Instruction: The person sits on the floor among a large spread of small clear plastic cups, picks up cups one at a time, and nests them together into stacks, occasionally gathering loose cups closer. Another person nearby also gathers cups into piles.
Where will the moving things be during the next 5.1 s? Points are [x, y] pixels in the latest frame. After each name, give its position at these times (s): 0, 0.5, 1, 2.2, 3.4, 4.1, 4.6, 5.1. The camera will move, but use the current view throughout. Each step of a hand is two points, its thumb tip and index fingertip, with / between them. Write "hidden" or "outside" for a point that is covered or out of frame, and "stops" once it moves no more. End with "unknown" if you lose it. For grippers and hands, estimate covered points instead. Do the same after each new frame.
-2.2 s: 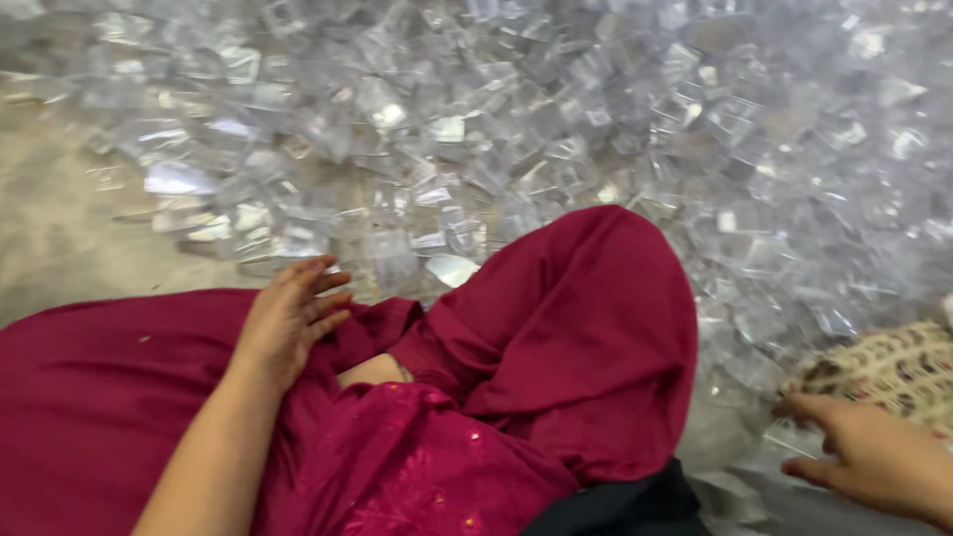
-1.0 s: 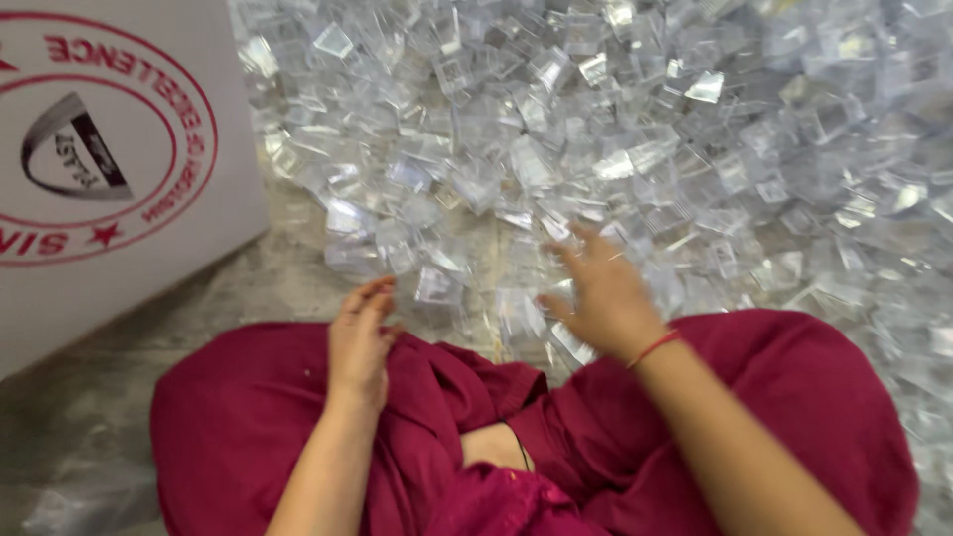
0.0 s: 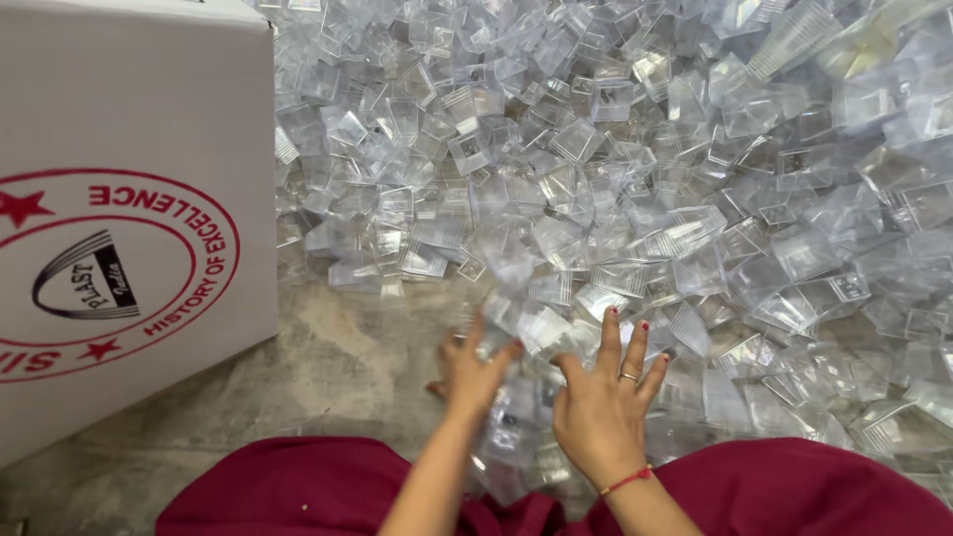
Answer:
small stack of clear plastic cups: hidden hidden [522, 381] [489, 455] [457, 459] [480, 435] [523, 420] [500, 449]
left hand: [519, 341]/[480, 305] [430, 334]/[399, 284] [476, 375]/[496, 361] [492, 455]/[488, 411] [452, 442]/[470, 430] [496, 442]/[472, 401] [543, 441]/[513, 389] [532, 473]/[508, 397]
right hand: [567, 395]/[555, 358] [514, 402]/[515, 376] [508, 392]/[531, 339] [529, 453]/[508, 437] outside [598, 522]/[612, 447] [595, 430]/[591, 375] [587, 452]/[582, 398]

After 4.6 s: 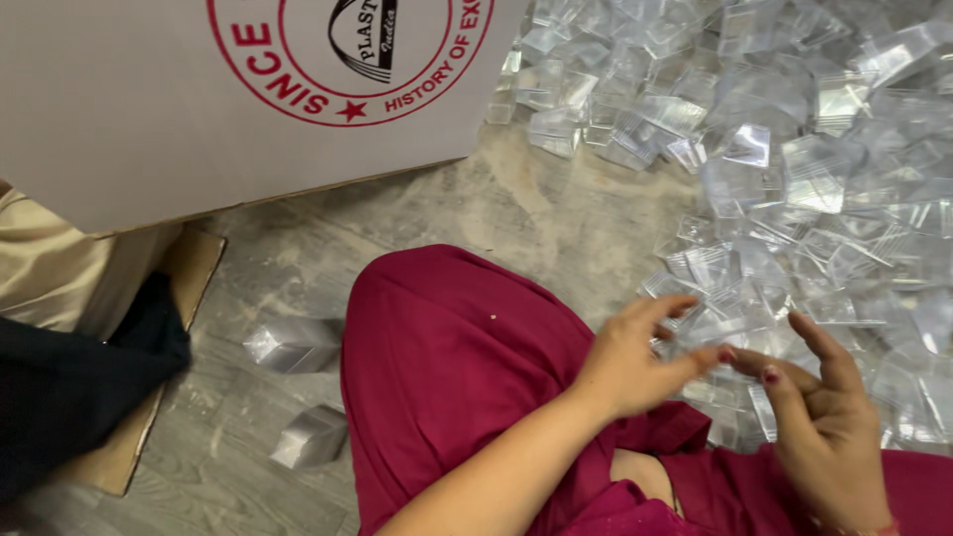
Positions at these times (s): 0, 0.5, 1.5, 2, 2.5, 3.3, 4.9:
small stack of clear plastic cups: [688, 337] [664, 351] [659, 333] [669, 353] [657, 343] [392, 413] hidden
left hand: [709, 364]/[685, 305] [688, 387]/[680, 309] [666, 345]/[660, 299] [644, 320]/[680, 321] [625, 292]/[668, 306] [383, 384]/[412, 341] unknown
right hand: [768, 377]/[785, 324] [760, 392]/[772, 340] [715, 323]/[694, 323] [830, 332]/[856, 319] [759, 320]/[724, 311] [748, 307]/[739, 294] [729, 315]/[741, 277]

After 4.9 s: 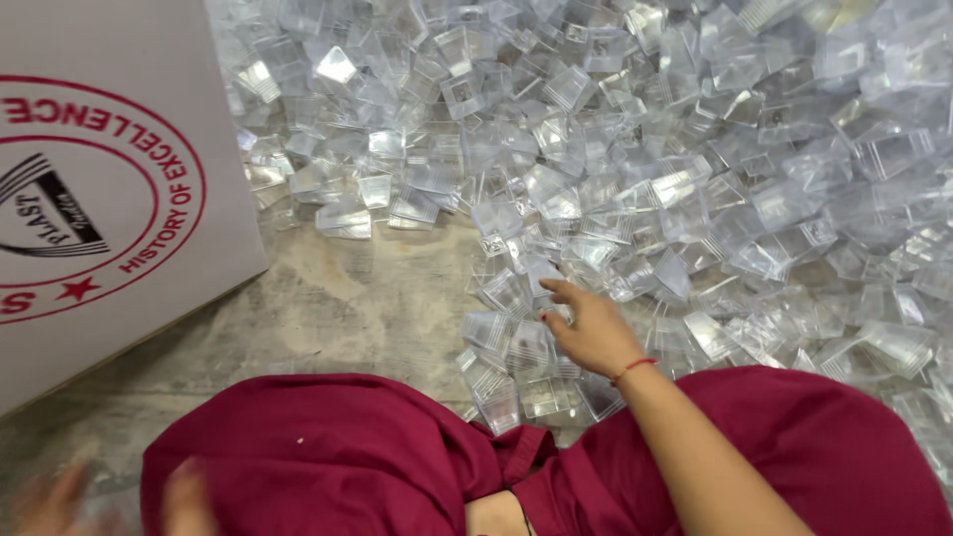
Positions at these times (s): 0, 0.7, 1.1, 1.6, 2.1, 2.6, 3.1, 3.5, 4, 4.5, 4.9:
small stack of clear plastic cups: hidden [513, 326] [488, 368] [482, 368] [484, 376] [474, 373] [473, 365] [477, 364] [488, 381] [474, 366] [478, 357]
clear plastic cup: hidden hidden hidden hidden hidden [543, 338] [566, 318] [567, 320] [521, 356] hidden hidden
clear plastic cup: hidden hidden hidden hidden hidden hidden hidden hidden hidden [524, 259] [554, 292]
right hand: [551, 317]/[550, 281] [558, 338]/[563, 320] [549, 383]/[522, 371] [538, 372]/[519, 369] [530, 394]/[510, 385] [567, 352]/[557, 346] [599, 335]/[584, 325] [602, 335]/[586, 325] [525, 359]/[509, 362] [501, 304]/[503, 286] [558, 311]/[571, 309]

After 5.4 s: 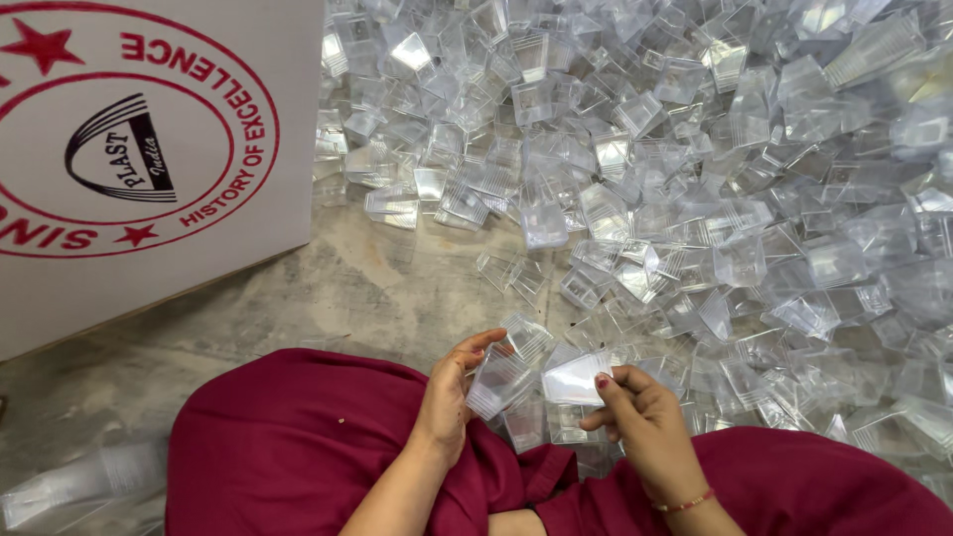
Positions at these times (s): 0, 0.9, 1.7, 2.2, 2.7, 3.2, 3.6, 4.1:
small stack of clear plastic cups: [503, 372] [500, 387] [523, 379] [520, 384] [519, 384] [518, 385] [494, 397] [431, 449]
clear plastic cup: [578, 377] [557, 376] hidden hidden hidden hidden hidden hidden
left hand: [472, 355]/[503, 332] [515, 379]/[519, 355] [543, 410]/[527, 353] [530, 404]/[522, 356] [532, 403]/[524, 351] [530, 407]/[525, 346] [480, 362]/[509, 343] [393, 390]/[458, 383]
right hand: [605, 385]/[594, 388] [593, 388]/[582, 384] [566, 416]/[551, 407] [568, 416]/[547, 406] [569, 420]/[548, 404] [568, 419]/[554, 404] [616, 380]/[610, 379] [619, 373]/[612, 371]

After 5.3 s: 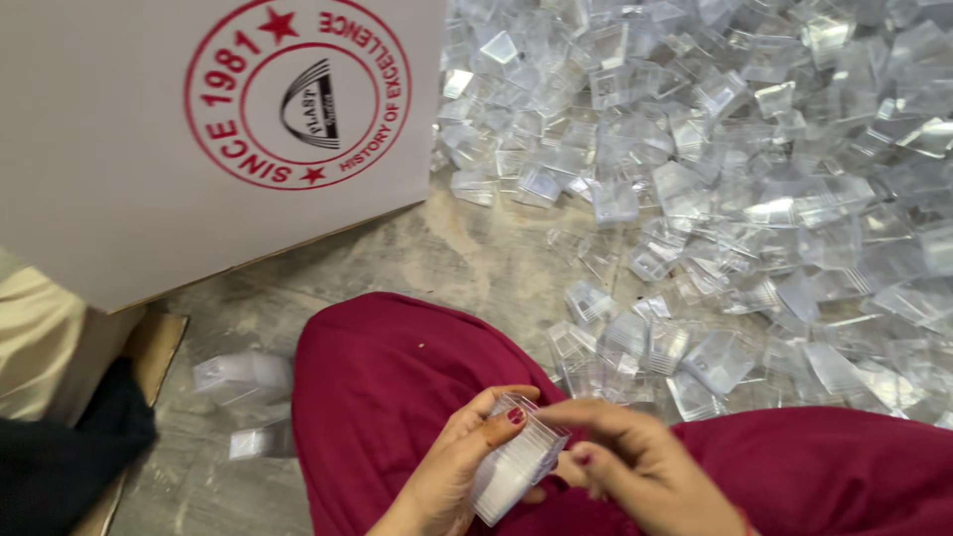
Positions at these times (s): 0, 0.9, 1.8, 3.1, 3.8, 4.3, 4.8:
small stack of clear plastic cups: [515, 462] [527, 450] [610, 363] [545, 399] [541, 373] [565, 397] [586, 378]
left hand: [511, 414]/[533, 393] [539, 412]/[546, 403] [516, 295]/[495, 277] [527, 337]/[563, 351] [536, 332]/[550, 321] [578, 369]/[570, 332] [588, 402]/[586, 327]
right hand: [584, 448]/[553, 424] [634, 406]/[606, 407] [645, 359]/[627, 376] [696, 342]/[688, 331] [640, 387]/[635, 381] [612, 396]/[590, 386] [627, 374]/[603, 371]

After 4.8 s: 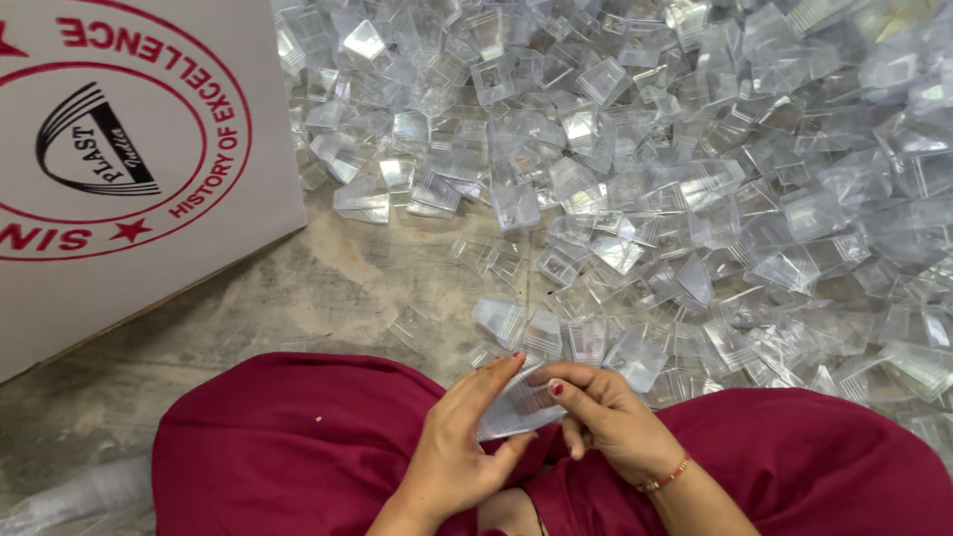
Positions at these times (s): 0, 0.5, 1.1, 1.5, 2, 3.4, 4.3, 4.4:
small stack of clear plastic cups: [518, 404] [511, 386] [500, 398] [500, 398] [498, 404] [498, 407] [505, 414] [507, 406]
left hand: [524, 434]/[510, 355] [511, 404]/[504, 351] [477, 369]/[502, 356] [479, 374]/[501, 355] [482, 376]/[502, 359] [486, 374]/[501, 363] [508, 379]/[502, 350] [507, 370]/[503, 341]
right hand: [558, 388]/[534, 386] [555, 388]/[528, 377] [543, 399]/[523, 390] [541, 399]/[518, 388] [539, 405]/[516, 394] [535, 413]/[512, 399] [546, 398]/[522, 400] [578, 372]/[552, 377]

